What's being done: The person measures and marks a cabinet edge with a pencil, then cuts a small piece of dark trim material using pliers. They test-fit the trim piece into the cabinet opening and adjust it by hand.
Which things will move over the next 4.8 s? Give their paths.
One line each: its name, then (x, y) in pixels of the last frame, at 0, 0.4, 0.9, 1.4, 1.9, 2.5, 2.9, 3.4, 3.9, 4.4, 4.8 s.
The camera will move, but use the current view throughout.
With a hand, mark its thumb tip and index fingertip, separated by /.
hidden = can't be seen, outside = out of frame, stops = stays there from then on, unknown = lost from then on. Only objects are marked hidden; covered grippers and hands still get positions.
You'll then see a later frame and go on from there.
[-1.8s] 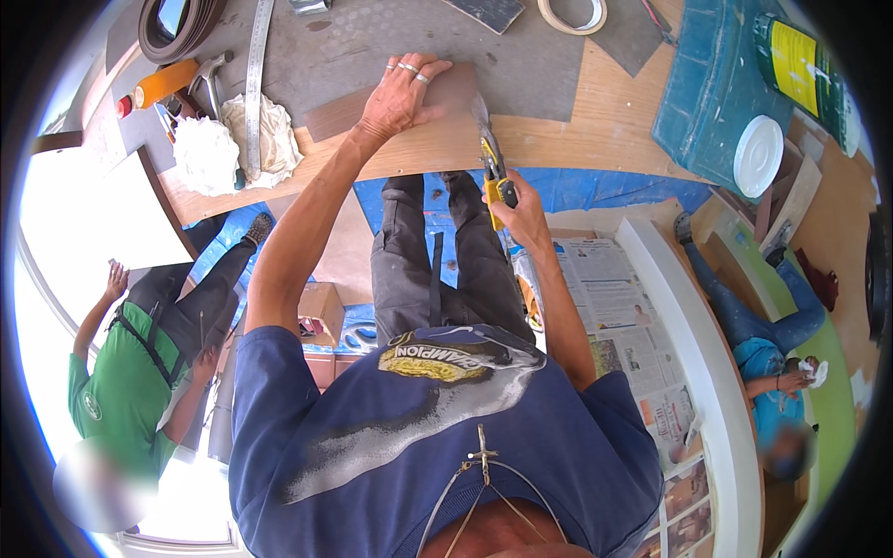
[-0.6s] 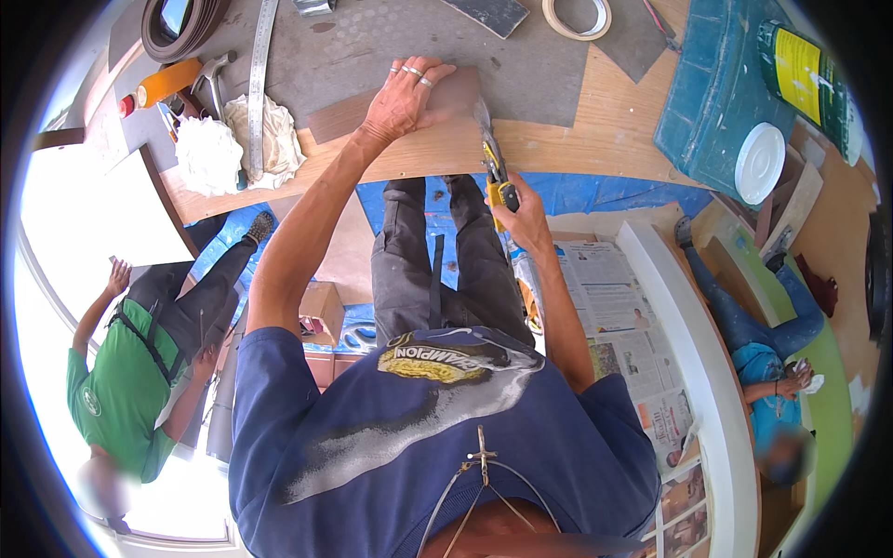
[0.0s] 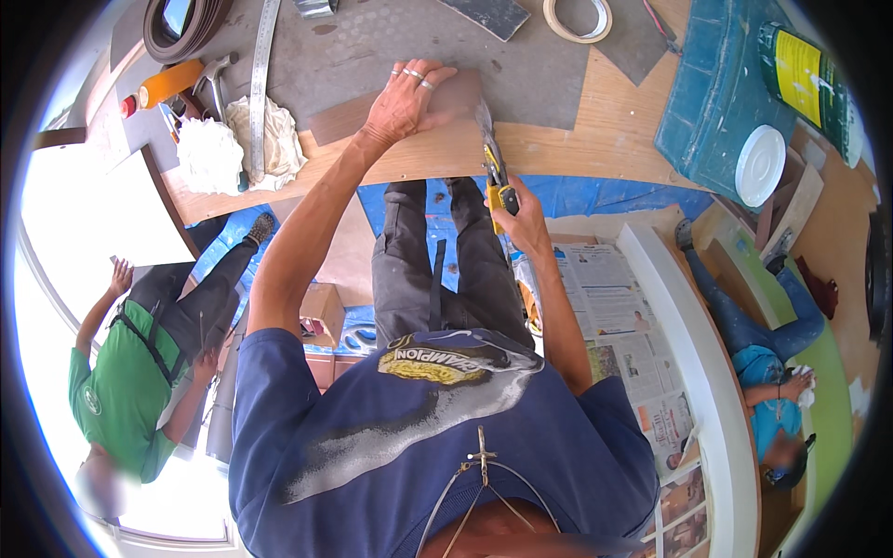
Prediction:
right hand: (496, 211)/(492, 184) (495, 202)/(494, 176) (493, 203)/(496, 177) (489, 203)/(494, 176) (489, 205)/(498, 178) (493, 200)/(499, 178) (494, 197)/(499, 173) (488, 201)/(495, 174) (487, 199)/(492, 171) stops

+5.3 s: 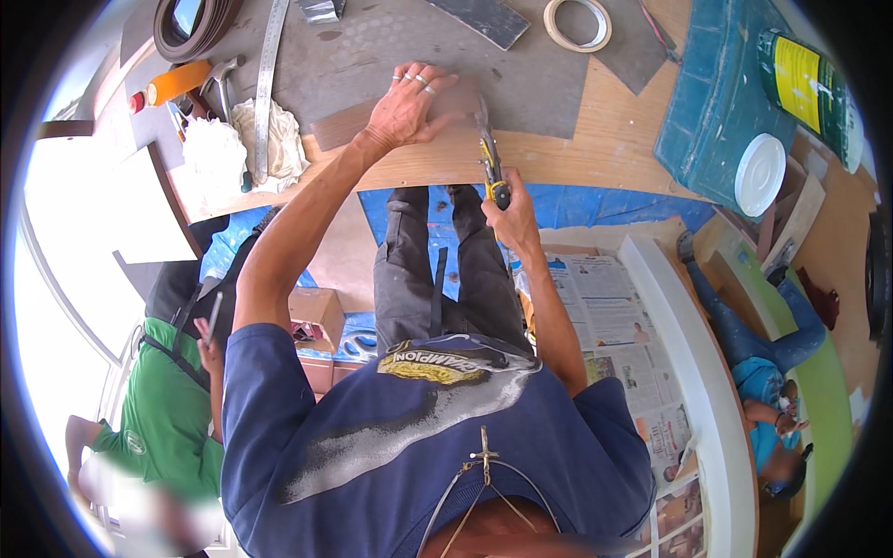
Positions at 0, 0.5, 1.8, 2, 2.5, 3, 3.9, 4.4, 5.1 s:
dark brown wood-grain trim strip: (396, 113) (397, 113) (398, 114) (397, 114) (397, 113) (397, 112) (404, 100) (465, 99) (691, 374)
yellow-handled cutting pliers: (491, 165) (490, 162) (493, 158) (491, 157) (490, 153) (489, 151) (554, 106) (560, 116) (560, 116)
right hand: (486, 202)/(492, 175) (485, 197)/(490, 176) (486, 194)/(491, 175) (486, 193)/(491, 176) (485, 190)/(490, 170) (480, 186)/(487, 169) (539, 132)/(590, 110) (562, 160)/(563, 116) (699, 385)/(714, 362)

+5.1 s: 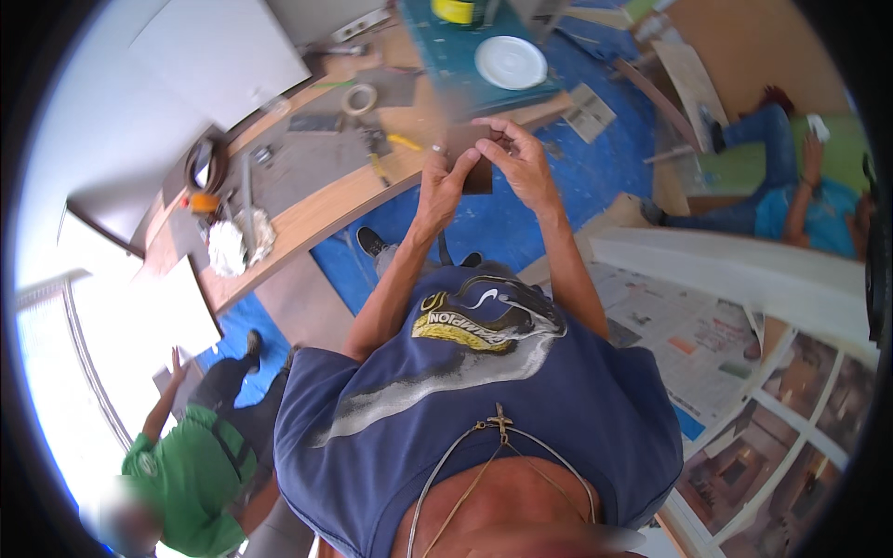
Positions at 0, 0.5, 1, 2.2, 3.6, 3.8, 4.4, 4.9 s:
dark brown wood-grain trim strip: (467, 148) (592, 123) (646, 51) outside outside outside hidden hidden
left hand: (475, 153)/(472, 131) (596, 123)/(594, 108) (653, 53)/(646, 44) outside outside outside unknown
right hand: (482, 145)/(477, 127) (603, 121)/(600, 107) (656, 73)/(653, 75) outside outside outside unknown

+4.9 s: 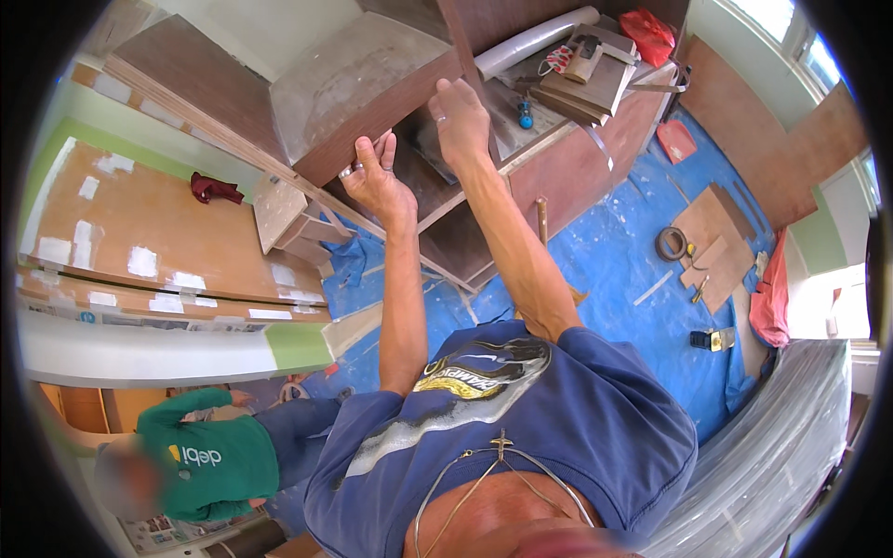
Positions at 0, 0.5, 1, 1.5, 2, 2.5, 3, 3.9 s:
left hand: (361, 139)/(353, 132) (364, 136)/(357, 135) (346, 145)/(353, 138) (339, 149)/(354, 141) (338, 151)/(356, 148) (342, 151)/(351, 143) (347, 150)/(347, 143) (358, 143)/(355, 137)
right hand: (442, 84)/(453, 81) (449, 80)/(460, 80) (446, 83)/(453, 85) (443, 83)/(435, 89) (442, 78)/(441, 90) (441, 85)/(438, 92) (433, 87)/(455, 73) (374, 138)/(402, 102)

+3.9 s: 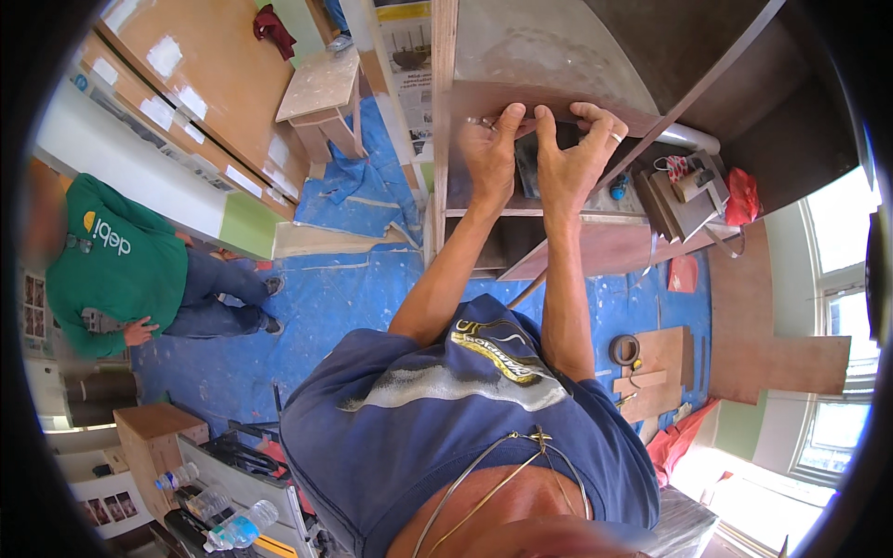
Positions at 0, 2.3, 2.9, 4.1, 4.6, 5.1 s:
dark brown wood-grain trim strip: (551, 107) (536, 105) (532, 102) (584, 316) (588, 402) (644, 431)
left hand: (518, 105)/(513, 96) (476, 101)/(490, 107) (465, 99)/(468, 95) (586, 318)/(584, 297) (567, 408)/(576, 389) (623, 456)/(641, 453)
right hand: (531, 114)/(583, 109) (525, 117)/(630, 115) (546, 124)/(630, 112) (599, 340)/(593, 346) (594, 405)/(593, 416) (641, 423)/(634, 436)

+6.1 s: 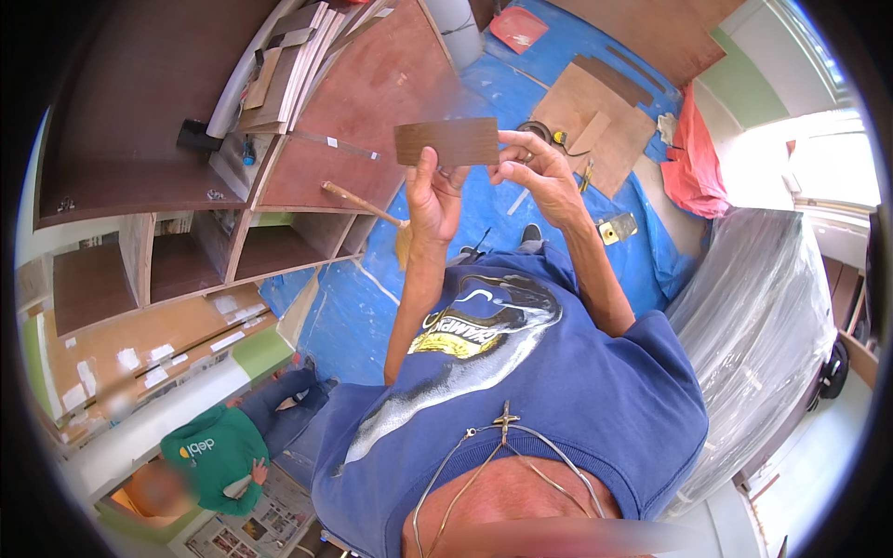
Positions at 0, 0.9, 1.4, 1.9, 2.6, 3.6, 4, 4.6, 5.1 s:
dark brown wood-grain trim strip: (446, 142) (396, 125) (445, 131) (437, 173) (434, 172) (398, 185) (420, 161) (455, 177) (476, 163)
left hand: (424, 152)/(431, 132) (437, 155)/(433, 138) (457, 154)/(452, 135) (453, 174)/(459, 165) (421, 163)/(448, 162) (360, 167)/(384, 146) (377, 162)/(399, 140) (399, 166)/(427, 144) (434, 170)/(453, 160)
right hand: (503, 168)/(494, 141) (500, 169)/(500, 148) (506, 170)/(503, 153) (490, 176)/(486, 174) (492, 152)/(489, 168) (476, 183)/(463, 191) (502, 162)/(496, 167) (526, 152)/(507, 160) (563, 139)/(554, 139)

